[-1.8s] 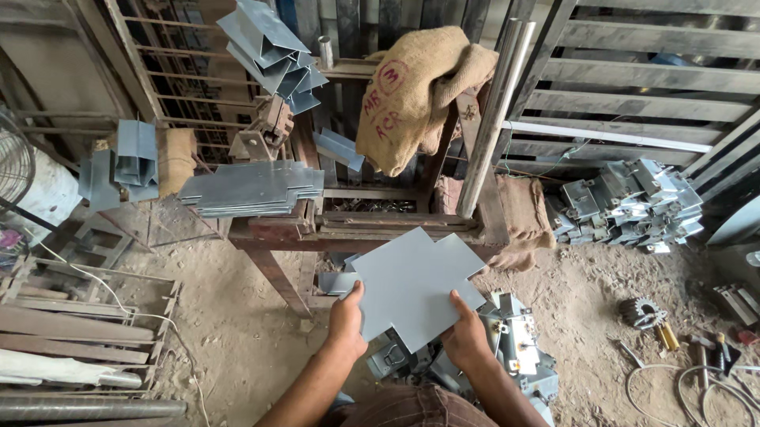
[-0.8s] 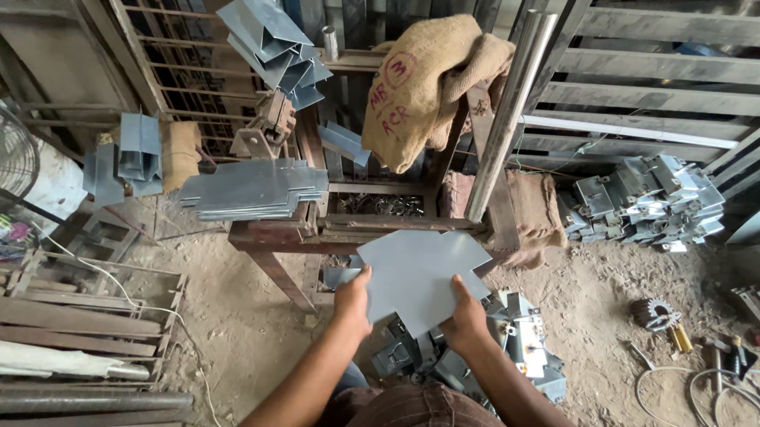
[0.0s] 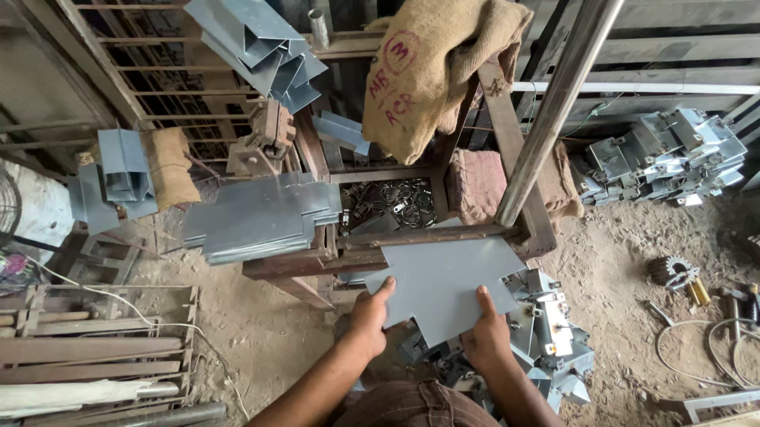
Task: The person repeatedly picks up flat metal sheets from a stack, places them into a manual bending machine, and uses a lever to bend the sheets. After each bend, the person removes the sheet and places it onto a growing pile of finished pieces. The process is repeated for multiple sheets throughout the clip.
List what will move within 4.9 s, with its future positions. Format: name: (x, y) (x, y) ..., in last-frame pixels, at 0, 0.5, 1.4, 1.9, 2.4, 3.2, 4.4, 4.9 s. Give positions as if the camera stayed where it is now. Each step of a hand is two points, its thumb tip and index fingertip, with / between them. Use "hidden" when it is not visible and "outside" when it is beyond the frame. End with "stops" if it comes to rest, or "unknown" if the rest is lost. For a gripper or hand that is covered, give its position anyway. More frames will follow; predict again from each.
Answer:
notched gray metal sheet: (444, 285) (440, 289) (425, 271) stops
left hand: (392, 278)/(394, 286) (387, 290)/(391, 291) (377, 263)/(379, 271) (376, 263)/(377, 260) stops
right hand: (485, 289)/(468, 301) (477, 290)/(463, 301) (453, 293)/(435, 300) (481, 257)/(480, 265) (470, 249)/(472, 254) (471, 247)/(489, 253) (475, 247)/(477, 254) (474, 245)/(476, 251)

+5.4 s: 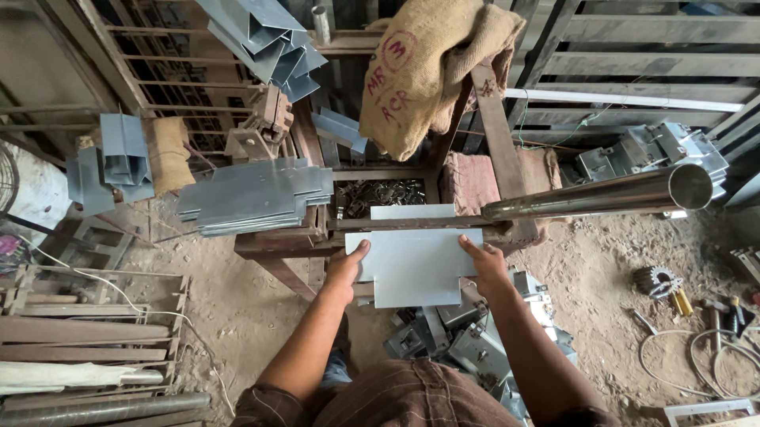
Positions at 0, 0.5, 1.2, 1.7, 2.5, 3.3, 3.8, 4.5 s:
notched gray metal sheet: (414, 259) (414, 259) (416, 257) (417, 271) (430, 282) (430, 282) (418, 257) (416, 259)
steel pipe lever of the bending machine: (591, 198) (591, 198) (591, 198) (588, 204) (560, 321) (521, 325) (508, 305) (501, 308)
left hand: (367, 243)/(366, 241) (366, 243)/(366, 245) (366, 242)/(354, 263) (458, 323)/(441, 275) (636, 356)/(631, 348) (571, 399)/(568, 371) (430, 296)/(438, 258) (429, 298)/(436, 262)
right hand: (462, 236)/(470, 244) (461, 238)/(464, 245) (474, 246)/(476, 250) outside/(634, 180) (633, 396)/(586, 387) (536, 393)/(533, 411) (499, 380)/(485, 382) (493, 379)/(525, 340)

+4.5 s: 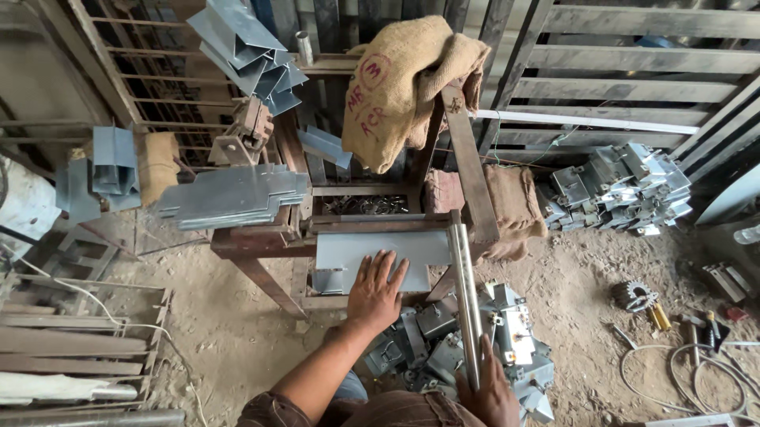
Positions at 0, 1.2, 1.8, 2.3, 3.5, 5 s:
notched gray metal sheet: (382, 253) (380, 197) (369, 211) (387, 218) (365, 234) (392, 277)
steel pipe lever of the bending machine: (468, 306) (477, 112) stops
left hand: (397, 294)/(403, 259) (396, 185)/(391, 176) (394, 203)/(381, 182) (378, 236)/(363, 223) (367, 264)/(371, 261) (343, 284)/(353, 285)
right hand: (459, 374)/(489, 336) (455, 234)/(474, 198) (420, 226)/(434, 216) (438, 270)/(432, 258) (417, 300)/(418, 296) (456, 260)/(438, 260)

